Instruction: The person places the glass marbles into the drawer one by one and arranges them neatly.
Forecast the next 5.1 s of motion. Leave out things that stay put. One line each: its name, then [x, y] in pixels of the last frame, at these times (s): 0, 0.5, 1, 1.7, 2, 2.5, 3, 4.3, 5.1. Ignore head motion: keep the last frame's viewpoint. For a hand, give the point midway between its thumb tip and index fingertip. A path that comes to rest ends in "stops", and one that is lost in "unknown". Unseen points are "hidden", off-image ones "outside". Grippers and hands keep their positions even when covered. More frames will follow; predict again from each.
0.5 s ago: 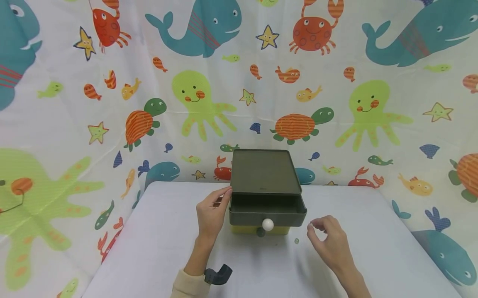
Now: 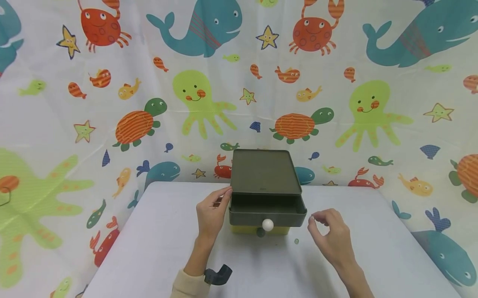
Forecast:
blue glass marble: [312, 216] [313, 210] [299, 206] [286, 203] [281, 202] [284, 201] [257, 207] stops
right hand: [309, 220] [308, 215] [294, 210] [282, 210] [278, 209] [278, 208] [280, 207] [300, 198] [309, 202]

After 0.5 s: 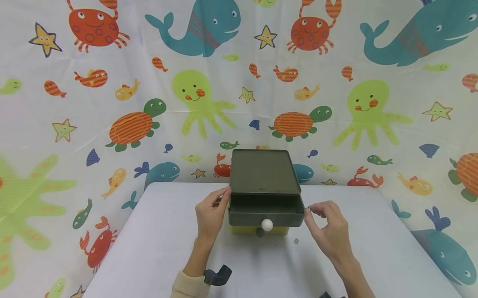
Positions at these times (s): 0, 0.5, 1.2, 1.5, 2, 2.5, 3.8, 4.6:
blue glass marble: [308, 209] [293, 205] [281, 202] [277, 201] [280, 200] [254, 206] stops
right hand: [305, 212] [292, 207] [280, 207] [277, 207] [276, 205] [278, 205] [298, 196] [307, 199]

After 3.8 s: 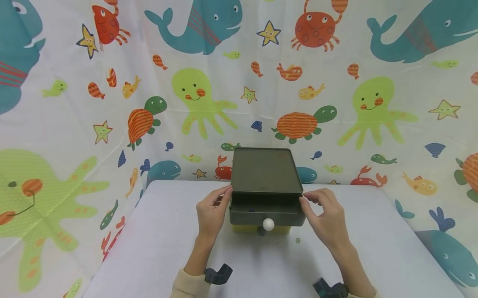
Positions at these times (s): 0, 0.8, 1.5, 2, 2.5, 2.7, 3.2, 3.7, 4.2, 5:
right hand: [300, 200] [309, 204] [307, 216] [303, 225] [300, 232] [299, 234] [297, 237] [294, 240] [293, 243] [297, 242]

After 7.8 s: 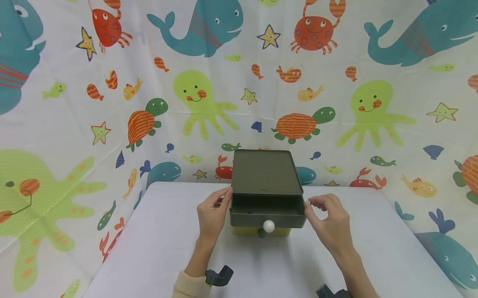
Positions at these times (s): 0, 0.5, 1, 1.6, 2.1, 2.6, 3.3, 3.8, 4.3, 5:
green glass marble: [308, 202] [296, 199] [284, 201] [280, 202] [278, 209] stops
left hand: [227, 191] [227, 192] [228, 192] [227, 191] [228, 191] [227, 191] [226, 191] [226, 194] [229, 204] [233, 215]
right hand: [304, 205] [292, 203] [281, 206] [276, 207] [277, 206] [277, 207] [281, 207] [287, 209] [297, 214] [302, 221]

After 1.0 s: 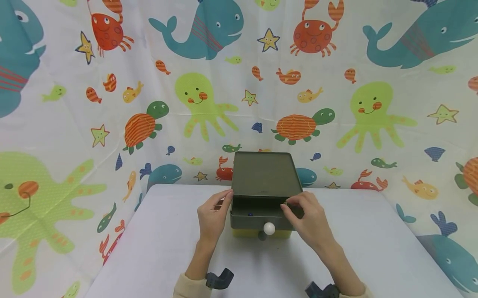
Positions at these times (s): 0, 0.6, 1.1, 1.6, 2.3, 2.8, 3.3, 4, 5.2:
green glass marble: [285, 203] [280, 204] [279, 211] stops
left hand: [227, 193] [227, 193] [228, 193] [227, 193] [226, 192] [226, 196] [229, 206] [233, 217] [232, 219]
right hand: [281, 208] [276, 208] [277, 208] [277, 208] [281, 209] [287, 211] [297, 216] [303, 223] [306, 224]

